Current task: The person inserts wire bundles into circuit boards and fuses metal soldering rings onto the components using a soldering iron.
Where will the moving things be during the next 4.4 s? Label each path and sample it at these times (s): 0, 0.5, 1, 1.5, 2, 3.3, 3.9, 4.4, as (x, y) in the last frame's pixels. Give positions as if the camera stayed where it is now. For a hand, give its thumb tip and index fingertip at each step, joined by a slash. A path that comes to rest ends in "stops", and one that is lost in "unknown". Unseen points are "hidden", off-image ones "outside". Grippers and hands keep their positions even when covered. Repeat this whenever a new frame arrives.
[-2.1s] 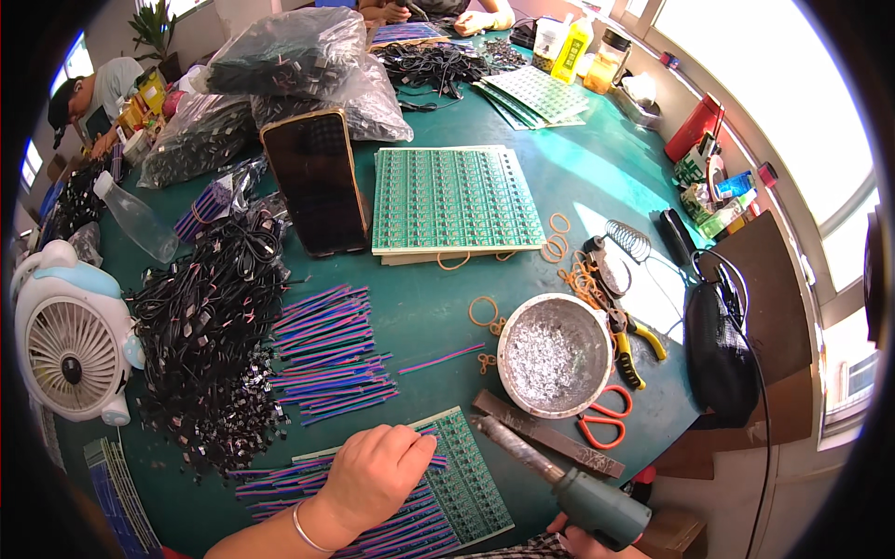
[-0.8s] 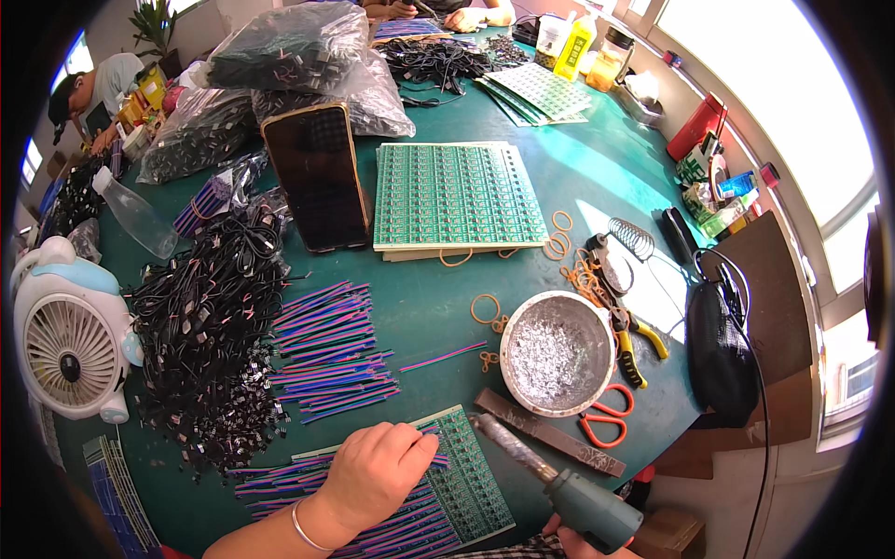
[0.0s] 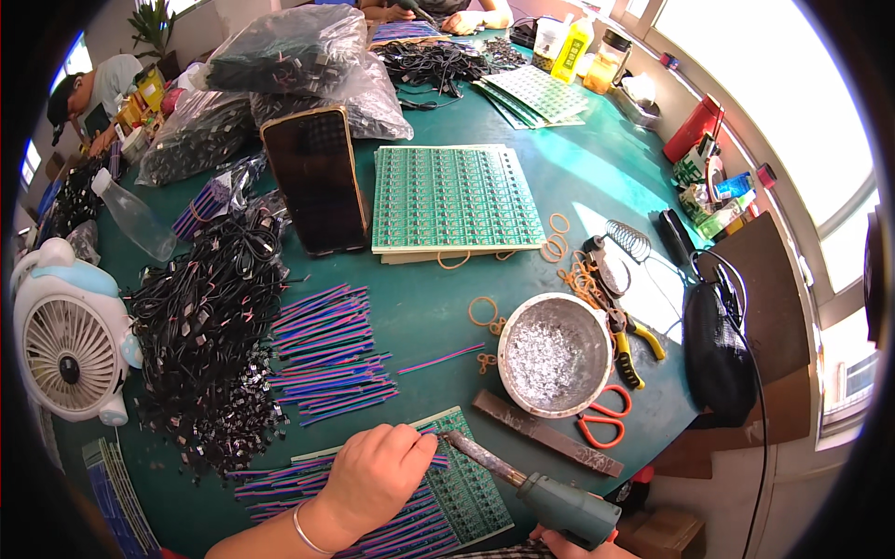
green soldering gun: (547, 496) (559, 490) (590, 485) (551, 488) (644, 445) (560, 503) (548, 505) (628, 469)
right hand: (539, 531)/(543, 515) (542, 526)/(544, 510) (574, 517)/(571, 492) (546, 521)/(544, 506) (619, 488)/(618, 473) (531, 537)/(550, 497) (537, 535)/(550, 500) (594, 511)/(590, 479)

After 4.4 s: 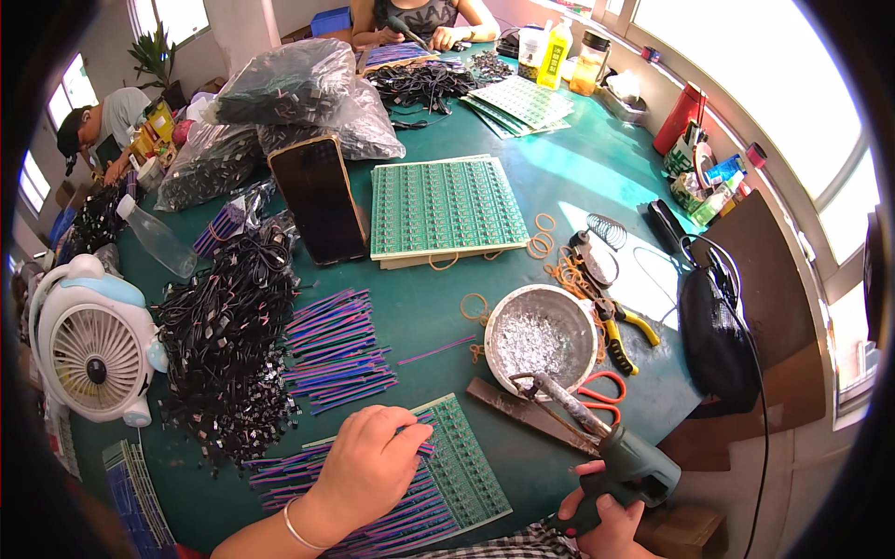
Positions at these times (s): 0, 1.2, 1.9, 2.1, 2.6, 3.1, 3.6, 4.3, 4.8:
green soldering gun: (625, 454) (567, 499) (546, 496) (561, 497) (550, 497) (553, 496) (605, 493) (548, 500) (552, 502)
right hand: (592, 498)/(588, 466) (551, 523)/(554, 499) (540, 530)/(548, 496) (540, 522)/(545, 498) (540, 530)/(551, 493) (540, 529)/(554, 495) (560, 521)/(573, 489) (539, 535)/(557, 490) (540, 531)/(557, 492)

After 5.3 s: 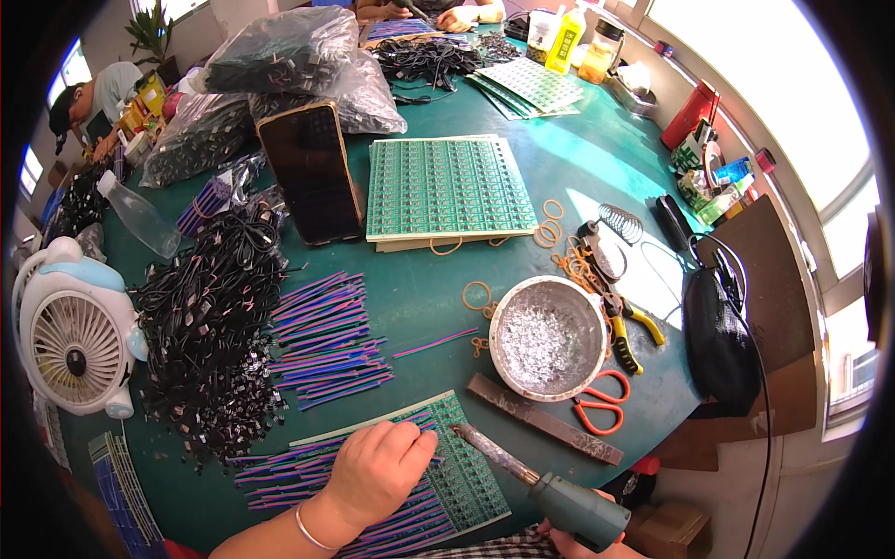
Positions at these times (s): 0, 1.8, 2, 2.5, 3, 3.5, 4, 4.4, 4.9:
green soldering gun: (557, 498) (561, 498) (556, 500) (551, 502) (548, 504) (554, 506) (553, 508) (576, 504) (601, 489)
right hand: (543, 526)/(554, 499) (541, 535)/(563, 495) (542, 533)/(554, 504) (542, 535)/(556, 503) (542, 536)/(555, 503) (542, 536)/(550, 506) (540, 535)/(550, 507) (546, 533)/(568, 498) (568, 526)/(576, 496)

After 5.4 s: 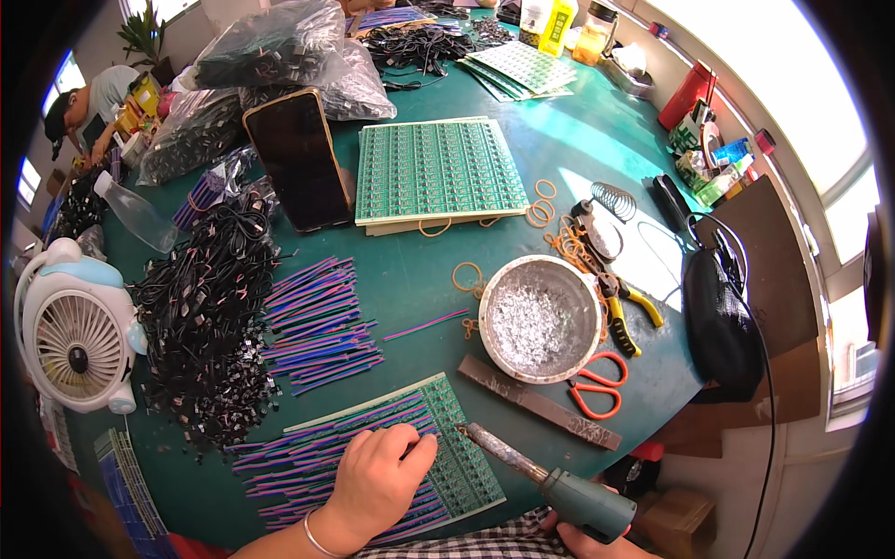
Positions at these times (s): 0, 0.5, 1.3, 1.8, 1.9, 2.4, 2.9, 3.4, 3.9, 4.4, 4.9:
green soldering gun: (565, 492) (570, 488) (555, 495) (559, 495) (559, 496) (550, 497) (555, 500) (574, 495) (591, 465) (583, 466) (581, 466)
left hand: (421, 457)/(429, 445) (420, 458)/(429, 447) (423, 453)/(431, 445) (421, 452)/(429, 444) (421, 452)/(429, 444) (420, 453)/(428, 444) (422, 452)/(429, 444) (418, 449)/(425, 440) (328, 320)/(323, 311) (333, 309)/(335, 302) (318, 307)/(320, 297)
right hand: (546, 524)/(565, 486) (544, 526)/(566, 486) (541, 526)/(555, 492) (541, 524)/(553, 494) (543, 523)/(551, 497) (541, 526)/(548, 495) (543, 527)/(553, 497) (549, 526)/(553, 496) (565, 507)/(562, 477) (557, 500)/(560, 473) (554, 505)/(556, 478)

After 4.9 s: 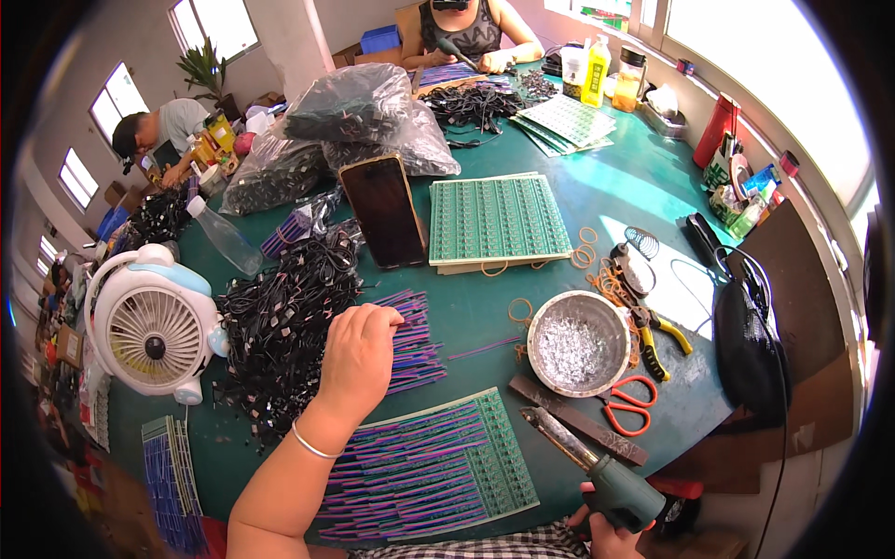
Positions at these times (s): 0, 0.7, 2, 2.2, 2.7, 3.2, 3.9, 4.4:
green soldering gun: (611, 481) (604, 491) (586, 517) (583, 515) (590, 517) (588, 519) (582, 518) (606, 503)
small bundle of blue and pink wires: (394, 316) (458, 475) (477, 470) (478, 471) (480, 472) (481, 473) (483, 474) (477, 482)
left hand: (393, 328)/(395, 320) (469, 474)/(480, 463) (469, 471)/(480, 455) (469, 469)/(479, 458) (468, 469)/(480, 457) (465, 474)/(480, 456) (471, 471)/(481, 457) (464, 480)/(477, 460)
right hand: (583, 517)/(587, 491) (588, 522)/(592, 491) (573, 542)/(579, 517) (571, 542)/(580, 514) (570, 542)/(579, 514) (572, 541)/(580, 516) (572, 540)/(579, 522) (575, 536)/(595, 503)

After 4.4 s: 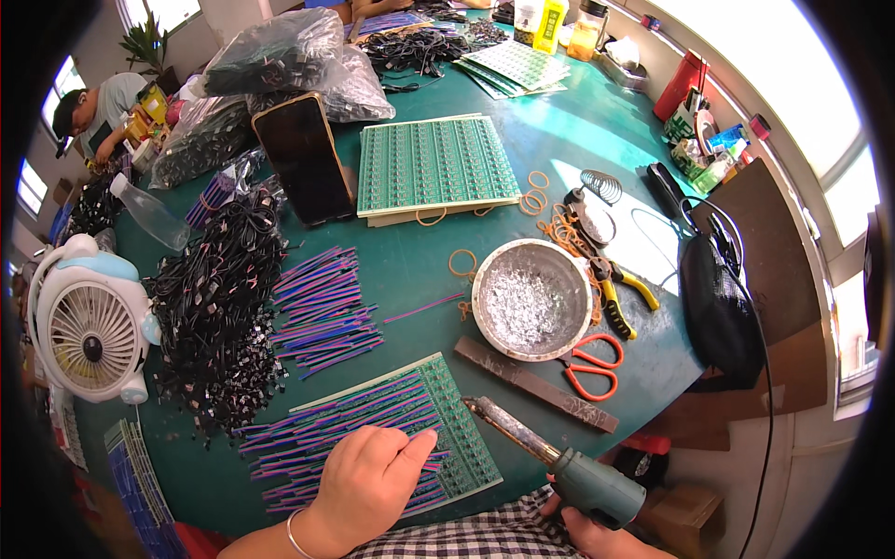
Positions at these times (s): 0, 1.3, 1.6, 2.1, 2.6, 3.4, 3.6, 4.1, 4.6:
green soldering gun: (576, 474) (557, 496) (553, 496) (552, 499) (555, 502) (623, 419) (630, 453) (578, 505) (556, 508)
left hand: (416, 461)/(428, 438) (422, 451)/(434, 442) (423, 452)/(434, 442) (421, 452)/(435, 442) (423, 452)/(434, 442) (421, 452)/(433, 441) (414, 452)/(427, 439) (425, 464)/(442, 450) (424, 466)/(439, 451)
right hand: (546, 510)/(564, 475) (544, 523)/(555, 487) (542, 528)/(563, 485) (545, 531)/(564, 485) (542, 531)/(560, 486) (602, 457)/(604, 443) (591, 474)/(593, 456) (563, 523)/(567, 503) (551, 526)/(551, 502)

